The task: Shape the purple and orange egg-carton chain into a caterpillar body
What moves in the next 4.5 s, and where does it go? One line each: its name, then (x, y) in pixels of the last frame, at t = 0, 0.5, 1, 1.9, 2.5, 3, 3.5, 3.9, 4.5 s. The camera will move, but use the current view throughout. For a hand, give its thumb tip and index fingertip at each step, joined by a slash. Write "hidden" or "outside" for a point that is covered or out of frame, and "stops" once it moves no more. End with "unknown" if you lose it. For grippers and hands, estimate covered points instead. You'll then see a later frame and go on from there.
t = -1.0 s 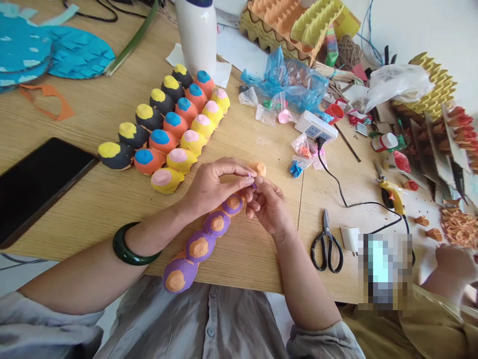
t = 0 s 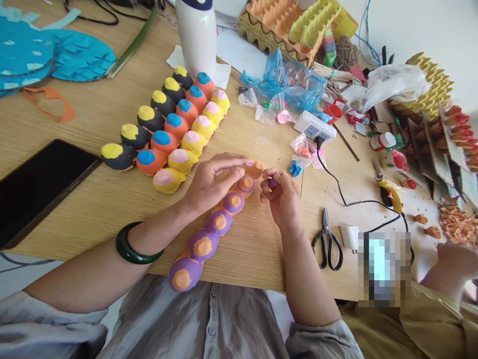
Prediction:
purple and orange egg-carton chain: (221, 219) (221, 219) (221, 219) (247, 215) (246, 217) (246, 218) (245, 218) (248, 223) (253, 225)
left hand: (249, 167)/(255, 165) (254, 179)/(261, 177) (242, 167)/(248, 168) (249, 172)/(249, 164) (248, 173)/(250, 173) (255, 170)/(251, 175) (255, 168)/(249, 173) (257, 165)/(250, 170) (258, 161)/(255, 172)
right hand: (272, 174)/(267, 175) (257, 178)/(257, 172) (265, 173)/(262, 174) (255, 178)/(250, 177) (253, 179)/(249, 179) (251, 178)/(248, 181) (249, 180)/(248, 181) (262, 166)/(253, 183) (263, 171)/(259, 187)

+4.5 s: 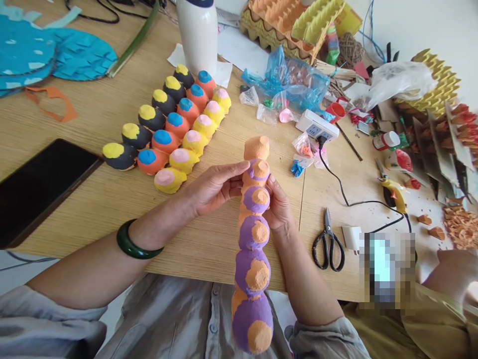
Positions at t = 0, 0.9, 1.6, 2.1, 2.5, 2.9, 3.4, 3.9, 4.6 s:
purple and orange egg-carton chain: (254, 225) (258, 225) (243, 225) (224, 222) (220, 220) (220, 220) (244, 229) (239, 229) (238, 225)
left hand: (258, 161)/(256, 172) (258, 168)/(259, 173) (257, 170)/(255, 177) (254, 178)/(252, 179) (250, 179)/(249, 181) (253, 179)/(244, 187) (258, 174)/(258, 181) (256, 172)/(252, 183) (256, 170)/(257, 180)
right hand: (264, 171)/(260, 187) (266, 175)/(262, 184) (262, 176)/(261, 189) (253, 182)/(259, 196) (248, 182)/(254, 196) (246, 181)/(251, 193) (261, 182)/(258, 188) (257, 187)/(252, 187) (256, 186)/(253, 187)

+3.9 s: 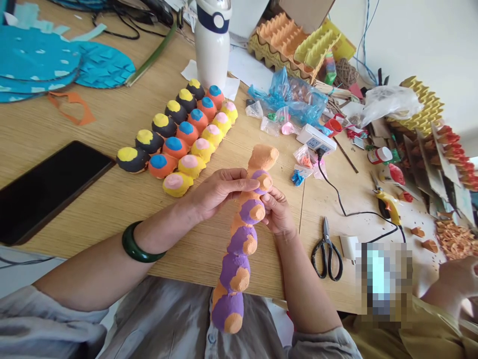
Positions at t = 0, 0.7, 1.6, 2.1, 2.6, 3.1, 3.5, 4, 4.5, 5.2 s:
purple and orange egg-carton chain: (244, 234) (243, 230) (244, 230) (243, 228) (244, 229) (254, 231) (254, 233) (248, 234) stops
left hand: (262, 180)/(258, 190) (262, 179)/(263, 188) (252, 160)/(253, 182) (261, 174)/(260, 187) (260, 176)/(262, 185) (264, 186)/(265, 183) (262, 184)/(263, 154) (261, 183)/(260, 154) (259, 180)/(260, 153) (259, 177)/(261, 153)
right hand: (262, 195)/(256, 194) (261, 194)/(257, 194) (260, 194)/(256, 195) (260, 194)/(256, 196) (259, 195)/(257, 196) (268, 186)/(268, 197) (269, 188)/(269, 200) (265, 190)/(265, 199) (266, 188)/(265, 198) (264, 189)/(262, 196)

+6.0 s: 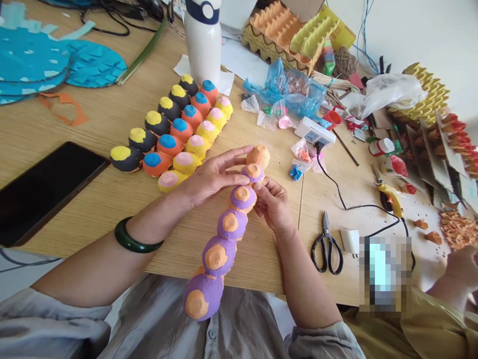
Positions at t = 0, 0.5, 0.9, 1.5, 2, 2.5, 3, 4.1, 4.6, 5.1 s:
purple and orange egg-carton chain: (232, 223) (224, 223) (220, 215) (218, 216) (227, 216) (232, 219) (231, 219) (221, 213) (226, 217) (231, 221)
left hand: (255, 180)/(259, 150) (255, 180)/(260, 154) (254, 183)/(259, 158) (254, 174)/(256, 173) (250, 176)/(258, 165) (255, 185)/(259, 169) (254, 183)/(257, 171) stops

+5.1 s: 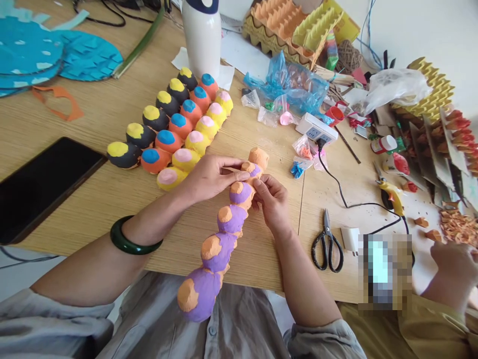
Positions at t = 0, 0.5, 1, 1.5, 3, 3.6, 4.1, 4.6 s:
purple and orange egg-carton chain: (232, 218) (242, 218) (247, 220) (241, 222) (217, 209) (213, 201) (195, 183) (206, 192)
left hand: (258, 176)/(257, 171) (254, 170)/(259, 160) (258, 165)/(254, 157) (259, 172)/(252, 163) (257, 174)/(249, 163) (248, 164)/(242, 157) (226, 125)/(230, 129) (240, 145)/(238, 143)
right hand: (254, 177)/(255, 190) (263, 174)/(265, 188) (263, 174)/(265, 191) (261, 176)/(261, 189) (243, 182)/(242, 191) (273, 168)/(271, 165) (263, 146)/(254, 154) (270, 131)/(267, 141)

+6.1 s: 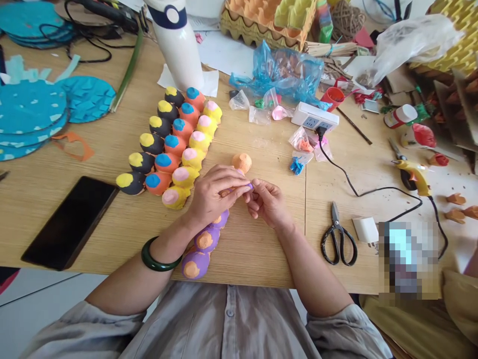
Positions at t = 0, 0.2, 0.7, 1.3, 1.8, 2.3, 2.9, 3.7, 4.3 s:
left hand: (249, 184)/(252, 187) (248, 184)/(253, 185) (248, 186)/(251, 185) (246, 184)/(251, 180) (246, 183)/(251, 181) (250, 187)/(252, 182) (248, 185)/(251, 187) (248, 186)/(255, 185) (241, 175)/(234, 162)
right hand: (253, 178)/(249, 194) (252, 180)/(249, 196) (252, 182)/(249, 194) (253, 180)/(248, 194) (252, 182)/(245, 195) (254, 181)/(248, 197) (251, 182)/(246, 197) (252, 182)/(250, 194) (249, 178)/(250, 185)

